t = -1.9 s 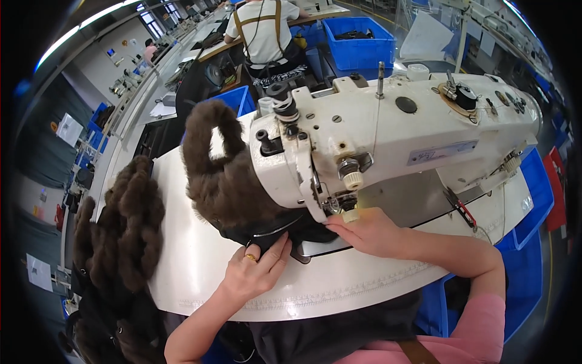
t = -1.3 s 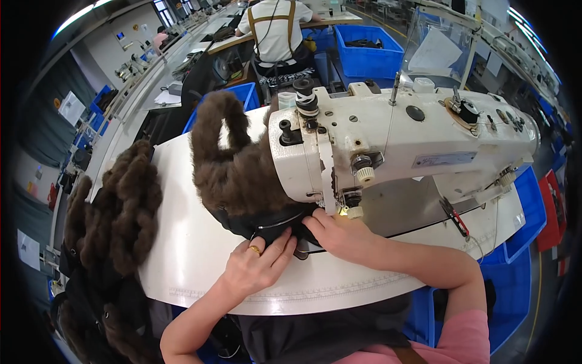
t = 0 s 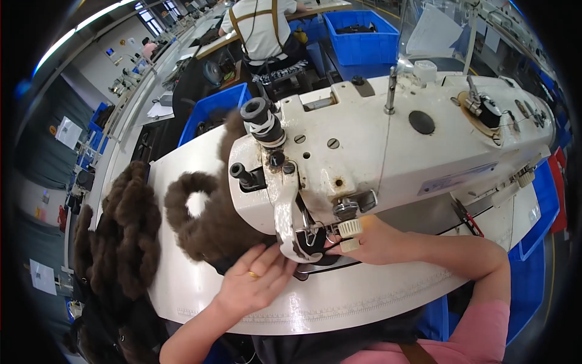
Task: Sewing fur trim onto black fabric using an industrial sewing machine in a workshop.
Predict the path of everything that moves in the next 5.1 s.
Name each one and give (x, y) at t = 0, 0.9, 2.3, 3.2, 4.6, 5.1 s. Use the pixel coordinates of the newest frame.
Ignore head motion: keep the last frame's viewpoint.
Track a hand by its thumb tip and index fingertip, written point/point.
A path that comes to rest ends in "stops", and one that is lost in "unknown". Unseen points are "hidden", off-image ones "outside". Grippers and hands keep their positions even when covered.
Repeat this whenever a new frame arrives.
black zippered bag with brown fur trim and handles: (226, 227) (200, 233) (193, 217) (200, 210) (224, 227) (226, 223)
left hand: (279, 274)/(292, 259) (291, 259)/(296, 238) (297, 268)/(295, 256) (301, 246)/(303, 239) (316, 268)/(325, 244) (317, 264)/(323, 245)
right hand: (333, 254)/(340, 249) (340, 278)/(340, 275) (332, 288)/(318, 281) (297, 294)/(296, 262) (353, 246)/(348, 241) (353, 241)/(354, 240)

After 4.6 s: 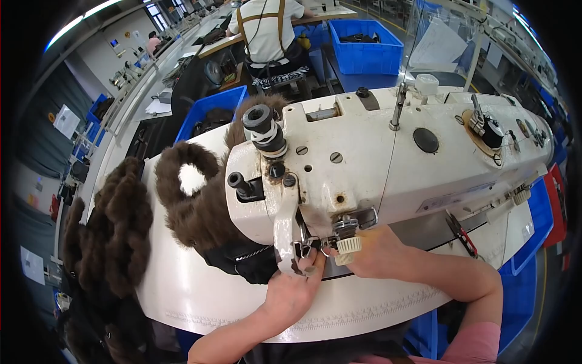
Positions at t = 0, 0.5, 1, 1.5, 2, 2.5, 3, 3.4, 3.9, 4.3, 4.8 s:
black zippered bag with brown fur trim and handles: (218, 229) (221, 225) (214, 218) (216, 202) (222, 194) (220, 194) (215, 204) (215, 213) (210, 203) (207, 200) (206, 207)
left hand: (310, 277)/(321, 253) (311, 273)/(318, 254) (305, 263)/(317, 246) (295, 264)/(301, 259) (276, 281)/(286, 267) (278, 252)/(284, 230) (288, 250)/(301, 240) (300, 261)/(297, 243) (281, 246)/(284, 244) (295, 259)/(282, 248) (289, 251)/(281, 249)
right hand: (349, 256)/(343, 252) (349, 252)/(350, 251) (347, 250)/(344, 247) (339, 251)/(326, 240) (307, 250)/(308, 242) (307, 261)/(308, 251) (298, 266)/(300, 258) (307, 267)/(306, 260) (315, 287)/(306, 268) (316, 286)/(306, 274) (302, 294)/(295, 265)

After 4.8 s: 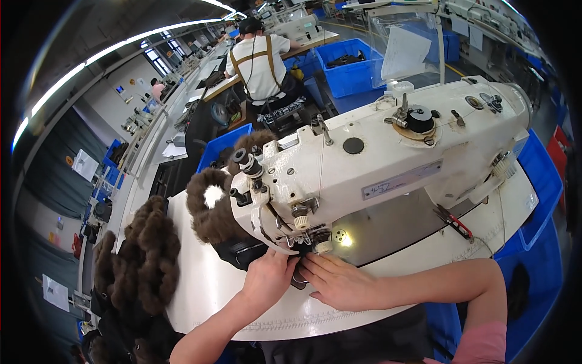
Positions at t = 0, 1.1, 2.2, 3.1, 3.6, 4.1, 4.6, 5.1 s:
black zippered bag with brown fur trim and handles: (226, 227) (233, 234) (236, 255) (241, 235) (244, 234) (241, 238) (240, 236) (242, 250)
left hand: (298, 258)/(291, 257) (302, 272)/(308, 257) (319, 281)/(320, 266) (305, 288)/(310, 273) (281, 280)/(278, 279) (292, 284)/(282, 282) (286, 283)/(282, 280) (307, 296)/(296, 289)
right hand: (314, 296)/(305, 270) (307, 312)/(304, 298) (346, 262)/(347, 260) (314, 259)/(315, 250) (320, 255)/(328, 248) (312, 266)/(307, 259) (303, 267)/(299, 260) (315, 260)/(323, 259)

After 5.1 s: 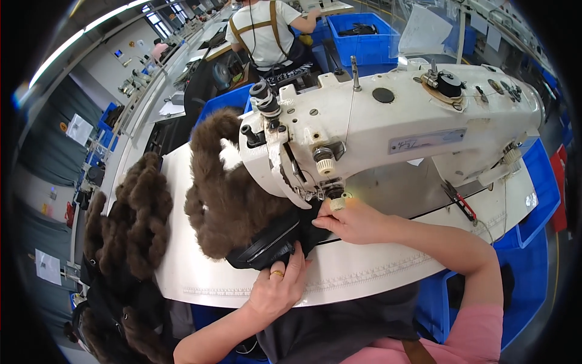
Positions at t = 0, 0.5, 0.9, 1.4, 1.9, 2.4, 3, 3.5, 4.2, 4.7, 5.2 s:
black zippered bag with brown fur trim and handles: (241, 209) (231, 202) (221, 183) (228, 182) (225, 182) (224, 195) (210, 202) (207, 203) (208, 201) (208, 200) (216, 206)
left hand: (306, 263)/(296, 255) (301, 240)/(300, 235) (274, 227)/(273, 219) (279, 229)/(275, 220) (287, 228)/(285, 223) (291, 237)/(293, 231) (292, 238)/(282, 224) (286, 228)/(280, 218) (287, 227)/(279, 219) (289, 222)/(286, 218) (308, 231)/(308, 228)
right hand: (318, 224)/(325, 225) (312, 213)/(319, 221) (328, 220)/(325, 217) (299, 230)/(302, 221) (308, 235)/(309, 229) (311, 234)/(312, 228) (334, 253)/(318, 241) (328, 253)/(310, 238) (325, 255)/(310, 239) (324, 251)/(309, 233) (305, 257)/(304, 245)

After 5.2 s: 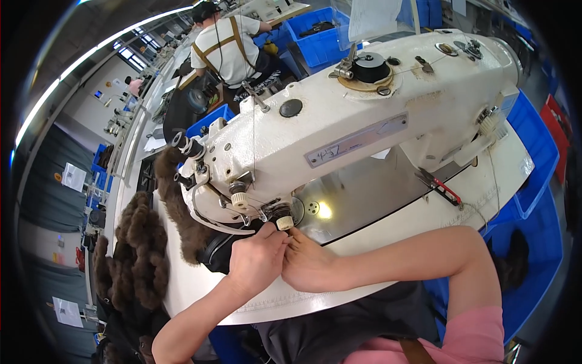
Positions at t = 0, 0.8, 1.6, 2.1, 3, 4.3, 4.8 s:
black zippered bag with brown fur trim and handles: (196, 235) (224, 229) (221, 241) (205, 243) (192, 248) (211, 230) (203, 236)
left hand: (284, 244)/(284, 241) (304, 261)/(300, 248) (307, 263)/(304, 243) (300, 255)/(300, 240) (275, 241)/(275, 235) (294, 255)/(292, 239) (270, 253)/(257, 255)
right hand: (290, 269)/(288, 256) (313, 243)/(298, 234) (323, 236)/(303, 234) (327, 231)/(315, 226) (303, 255)/(293, 247) (306, 237)/(313, 230) (294, 228)/(300, 224)

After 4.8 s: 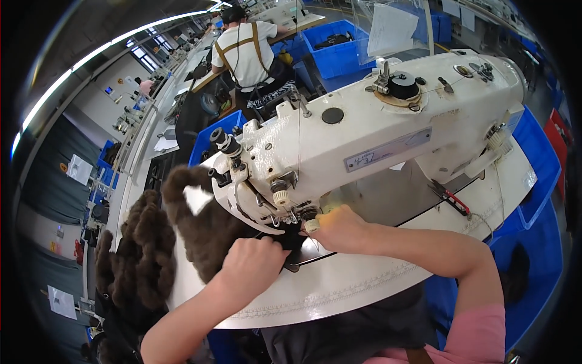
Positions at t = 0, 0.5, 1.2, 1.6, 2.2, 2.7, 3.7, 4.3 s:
black zippered bag with brown fur trim and handles: (218, 238) (227, 272) (220, 264) (220, 269) (218, 267) (215, 265) (224, 262) (232, 264)
left hand: (286, 257)/(273, 259) (287, 249)/(281, 252) (290, 251)/(285, 248) (294, 254)/(286, 249) (290, 246)/(275, 245) (288, 253)/(286, 244) (304, 249)/(303, 246) (296, 273)/(309, 250)
right hand: (311, 235)/(316, 231) (322, 239)/(321, 236) (317, 241)/(326, 238) (321, 261)/(321, 257) (318, 257)/(316, 252) (318, 257)/(312, 249) (317, 246)/(316, 238) (341, 258)/(326, 253)

